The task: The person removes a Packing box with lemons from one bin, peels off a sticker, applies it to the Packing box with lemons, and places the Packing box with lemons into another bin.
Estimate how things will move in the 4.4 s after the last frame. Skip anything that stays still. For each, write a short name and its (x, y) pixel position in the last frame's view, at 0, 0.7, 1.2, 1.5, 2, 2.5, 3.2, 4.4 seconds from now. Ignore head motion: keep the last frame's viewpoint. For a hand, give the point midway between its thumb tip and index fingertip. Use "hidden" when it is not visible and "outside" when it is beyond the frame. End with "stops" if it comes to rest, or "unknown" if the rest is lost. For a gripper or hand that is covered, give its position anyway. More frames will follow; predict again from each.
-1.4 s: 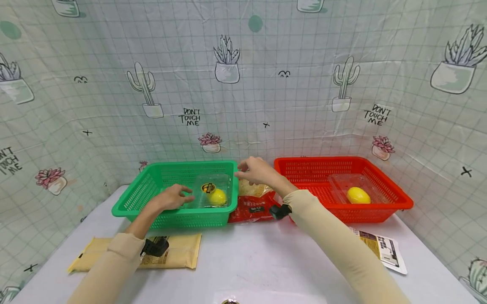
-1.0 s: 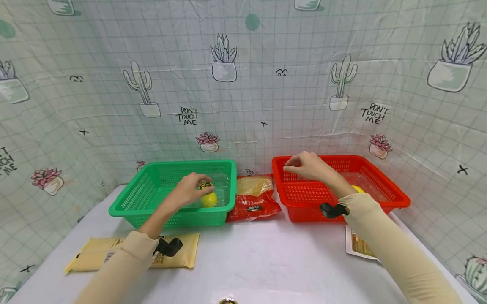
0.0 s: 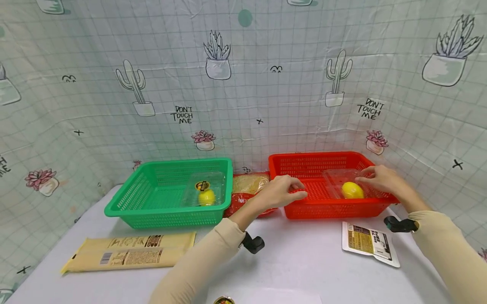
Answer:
clear plastic box with lemon: (348, 184) (336, 184) (327, 185) (326, 184) (326, 181) (327, 176) (318, 175) (278, 193)
left hand: (306, 193) (317, 195) (317, 194) (318, 191) (315, 181) (313, 173) (300, 168) (258, 189)
right hand: (357, 178) (346, 181) (336, 181) (336, 180) (334, 176) (335, 169) (329, 153) (298, 167)

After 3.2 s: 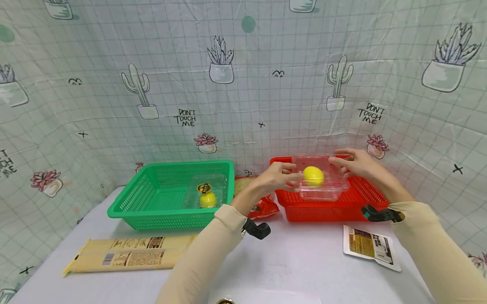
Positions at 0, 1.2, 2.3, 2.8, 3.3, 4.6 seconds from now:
clear plastic box with lemon: (320, 177) (281, 195) (261, 207) (260, 223) (262, 235) (259, 240)
left hand: (301, 171) (260, 191) (232, 195) (230, 207) (231, 218) (232, 225)
right hand: (330, 156) (299, 170) (287, 192) (288, 208) (290, 219) (285, 225)

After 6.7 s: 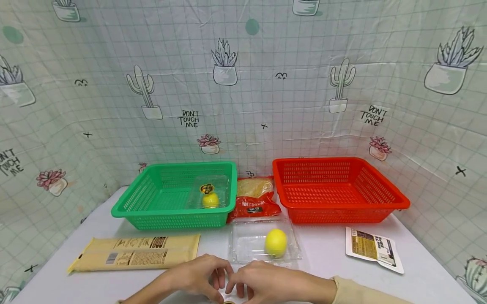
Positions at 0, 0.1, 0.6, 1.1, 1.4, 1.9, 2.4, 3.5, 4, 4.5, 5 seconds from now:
black and gold sticker: (229, 302) (229, 302) (229, 301) (229, 301) (231, 301) (231, 301) (232, 300) (243, 283) (260, 252) (261, 240) (261, 231)
left hand: (228, 291) (228, 291) (229, 291) (229, 288) (228, 285) (230, 286) (230, 288) (230, 284) (235, 261) (255, 239) (255, 229)
right hand: (234, 298) (233, 299) (236, 300) (234, 298) (226, 303) (227, 303) (227, 303) (245, 272) (258, 241) (261, 229) (268, 227)

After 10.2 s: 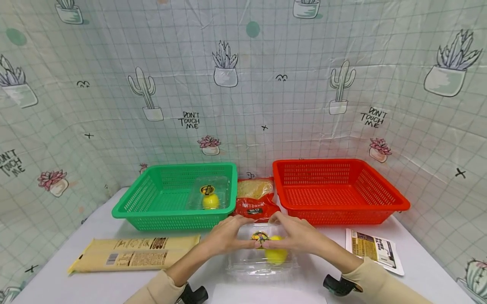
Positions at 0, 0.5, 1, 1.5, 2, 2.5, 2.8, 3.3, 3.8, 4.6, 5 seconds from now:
clear plastic box with lemon: (263, 250) (262, 250) (262, 251) (262, 250) (263, 250) (262, 250) (262, 250) (262, 250) (261, 248) (255, 230) (241, 213)
black and gold sticker: (260, 240) (260, 240) (260, 239) (260, 240) (261, 239) (260, 239) (260, 239) (260, 239) (261, 236) (257, 220) (243, 203)
left hand: (259, 231) (258, 227) (259, 232) (257, 227) (259, 231) (243, 230) (238, 234) (234, 236) (234, 233) (226, 212) (214, 197)
right hand: (268, 232) (269, 227) (269, 232) (269, 226) (268, 231) (281, 228) (288, 233) (287, 237) (289, 235) (286, 224) (273, 207)

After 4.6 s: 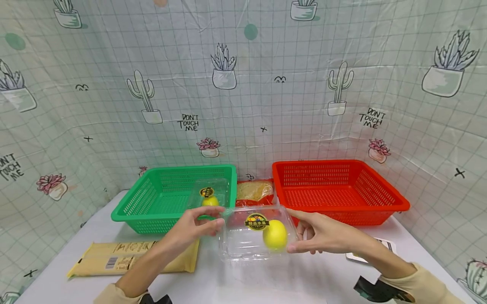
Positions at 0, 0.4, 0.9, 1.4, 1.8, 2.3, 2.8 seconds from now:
clear plastic box with lemon: (255, 232) (241, 215) (212, 197) (191, 191) (178, 189) (164, 190) (166, 194)
black and gold sticker: (257, 222) (243, 205) (212, 185) (188, 178) (175, 176) (163, 179) (165, 186)
left hand: (226, 215) (213, 199) (185, 185) (166, 184) (156, 183) (148, 186) (151, 194)
right hand: (286, 225) (273, 208) (245, 185) (219, 172) (206, 166) (184, 178) (183, 189)

